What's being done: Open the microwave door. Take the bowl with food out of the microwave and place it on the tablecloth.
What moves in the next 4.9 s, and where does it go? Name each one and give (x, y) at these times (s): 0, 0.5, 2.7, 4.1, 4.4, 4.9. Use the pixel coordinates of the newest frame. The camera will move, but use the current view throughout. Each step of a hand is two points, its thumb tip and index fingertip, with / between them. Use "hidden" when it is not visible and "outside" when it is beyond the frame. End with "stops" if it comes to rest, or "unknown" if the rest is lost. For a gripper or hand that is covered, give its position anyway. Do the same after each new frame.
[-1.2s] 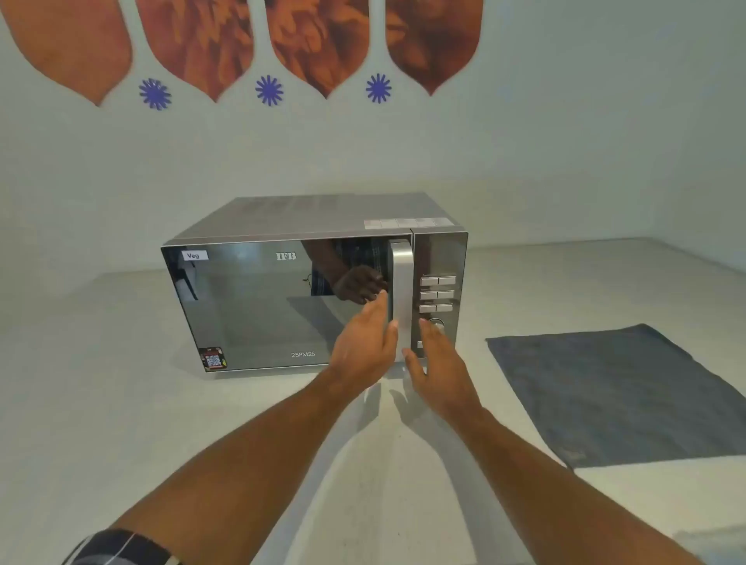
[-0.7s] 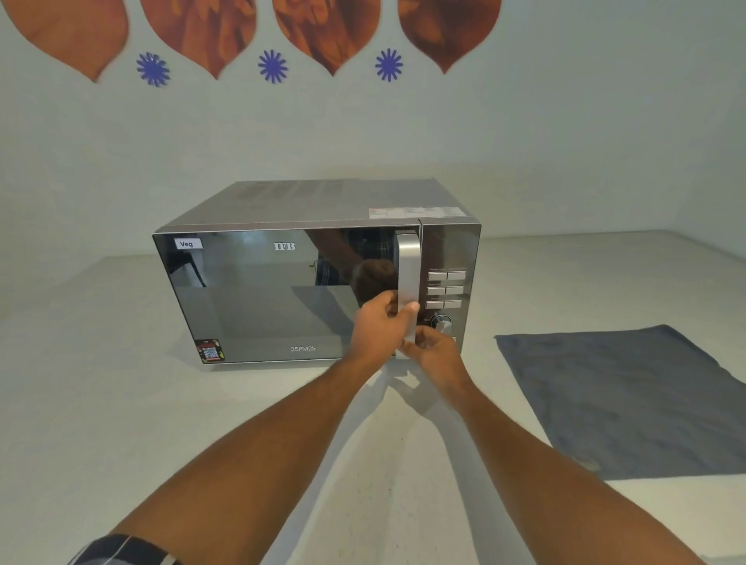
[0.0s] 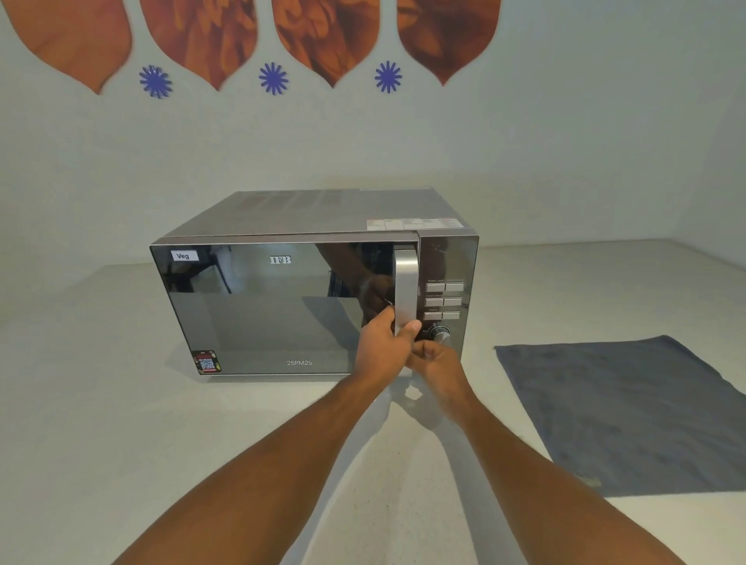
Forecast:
mirrored microwave door: (291, 308) (285, 321) (97, 404) stops
left hand: (416, 318)/(405, 309) (414, 357)/(401, 347) (110, 538)/(89, 491) (291, 282)/(284, 275) (289, 288)/(296, 289) (296, 313)/(299, 292)
right hand: (400, 346)/(399, 351) (412, 376)/(402, 389) (146, 475)/(173, 485) (339, 279)/(334, 281) (337, 286)/(326, 290) (344, 296)/(330, 294)

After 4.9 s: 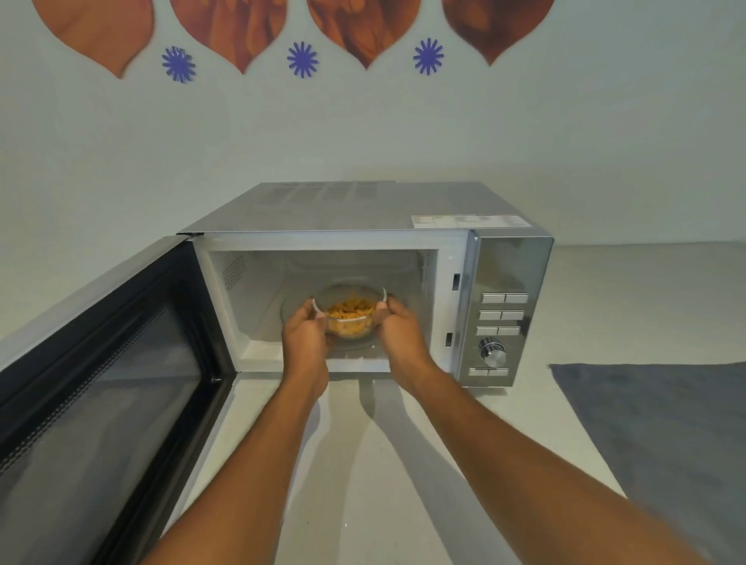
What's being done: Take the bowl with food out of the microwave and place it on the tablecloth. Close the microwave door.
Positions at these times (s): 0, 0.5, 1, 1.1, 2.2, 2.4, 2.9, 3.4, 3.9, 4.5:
mirrored microwave door: (103, 414) (103, 414) (103, 414) (103, 414) (103, 414) (103, 414) (154, 411) (195, 400) (280, 372) (304, 346)
glass bowl with orange food: (351, 312) (474, 416) (680, 431) (695, 428) (678, 423) stops
left hand: (325, 321)/(329, 297) (431, 430)/(443, 395) (626, 439)/(656, 419) (644, 435)/(671, 416) (460, 429)/(441, 397) (329, 457)/(307, 414) outside/(60, 544) outside outside (385, 450)/(388, 417)
right hand: (380, 303)/(364, 300) (509, 413)/(491, 393) (726, 443)/(688, 421) (740, 438)/(709, 417) (534, 432)/(519, 422) (403, 454)/(389, 439) (70, 454)/outside (107, 478)/outside (319, 417)/(277, 351) (480, 484)/(472, 459)

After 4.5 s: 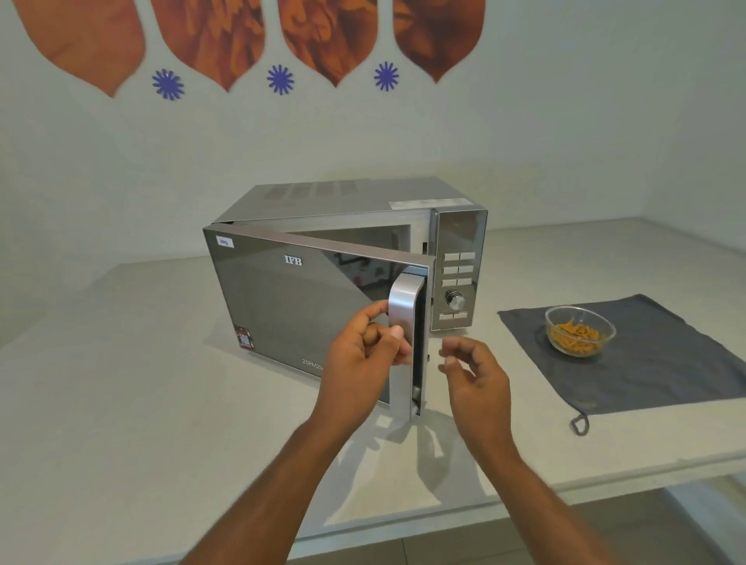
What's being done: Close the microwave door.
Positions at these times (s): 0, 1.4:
mirrored microwave door: (309, 315) (325, 281)
left hand: (395, 327)/(396, 304) (424, 267)/(418, 266)
right hand: (451, 360)/(445, 342) (431, 311)/(426, 306)

